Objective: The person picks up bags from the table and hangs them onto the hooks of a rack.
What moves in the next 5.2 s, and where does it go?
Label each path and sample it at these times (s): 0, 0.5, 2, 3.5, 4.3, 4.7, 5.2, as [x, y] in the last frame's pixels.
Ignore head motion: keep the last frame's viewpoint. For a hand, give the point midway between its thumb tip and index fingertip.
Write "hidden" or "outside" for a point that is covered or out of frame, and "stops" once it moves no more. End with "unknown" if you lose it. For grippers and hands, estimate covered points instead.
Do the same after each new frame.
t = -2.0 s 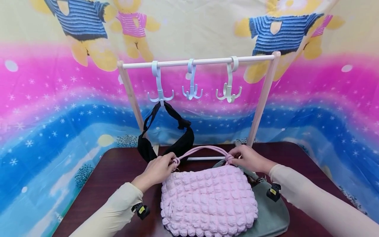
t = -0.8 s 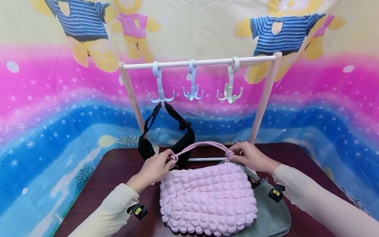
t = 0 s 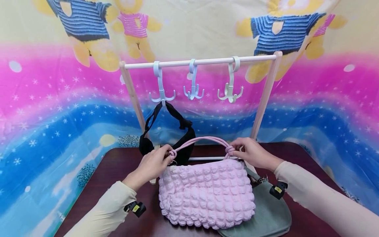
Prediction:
pink quilted handbag: [206, 192] [205, 188] [204, 177] [201, 166] [198, 164] [197, 161] [196, 159]
left hand: [175, 156] [174, 152] [174, 145] [172, 137] [170, 133] [170, 129] [169, 126]
right hand: [230, 152] [231, 148] [234, 139] [232, 128] [230, 124] [229, 121] [226, 118]

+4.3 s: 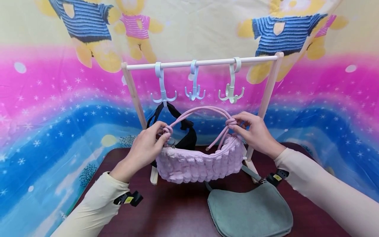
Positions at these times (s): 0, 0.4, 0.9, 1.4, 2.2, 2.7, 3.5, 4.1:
pink quilted handbag: [200, 164] [199, 162] [197, 160] [195, 158] [192, 156] stops
left hand: [172, 133] [172, 130] [170, 126] [169, 123] [166, 118] stops
right hand: [231, 125] [230, 122] [227, 118] [225, 115] [220, 112] [219, 112] [216, 114] [216, 116]

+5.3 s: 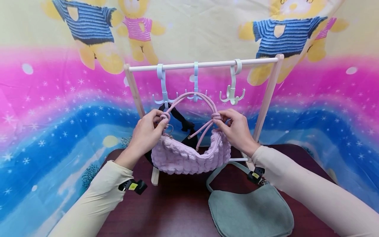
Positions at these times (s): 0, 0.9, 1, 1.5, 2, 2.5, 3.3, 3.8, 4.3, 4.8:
left hand: [170, 118] [171, 122] [171, 122] [173, 124] [173, 126] [176, 128] [178, 130] stops
right hand: [216, 118] [217, 121] [217, 121] [218, 122] [218, 123] stops

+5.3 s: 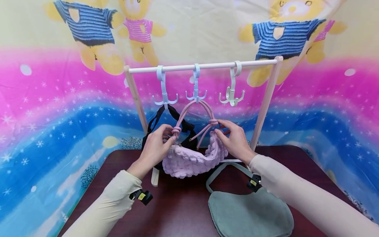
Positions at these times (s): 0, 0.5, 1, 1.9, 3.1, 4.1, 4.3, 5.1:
left hand: [177, 133] [175, 134] [174, 135] [173, 138] [170, 143] [174, 150] [175, 152] [184, 162]
right hand: [218, 126] [218, 126] [218, 129] [220, 135] [226, 143] [232, 150] [233, 150] [241, 156]

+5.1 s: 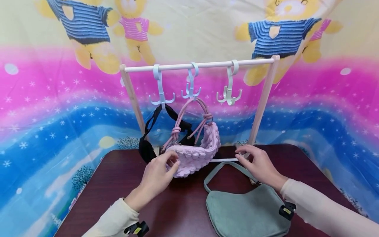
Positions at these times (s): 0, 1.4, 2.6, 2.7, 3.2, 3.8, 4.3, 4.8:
left hand: [181, 162] [193, 177] [201, 183] [202, 183] [203, 185] [204, 187] stops
right hand: [238, 155] [247, 161] [251, 167] [252, 168] [254, 169] [255, 171] [256, 173] [256, 177]

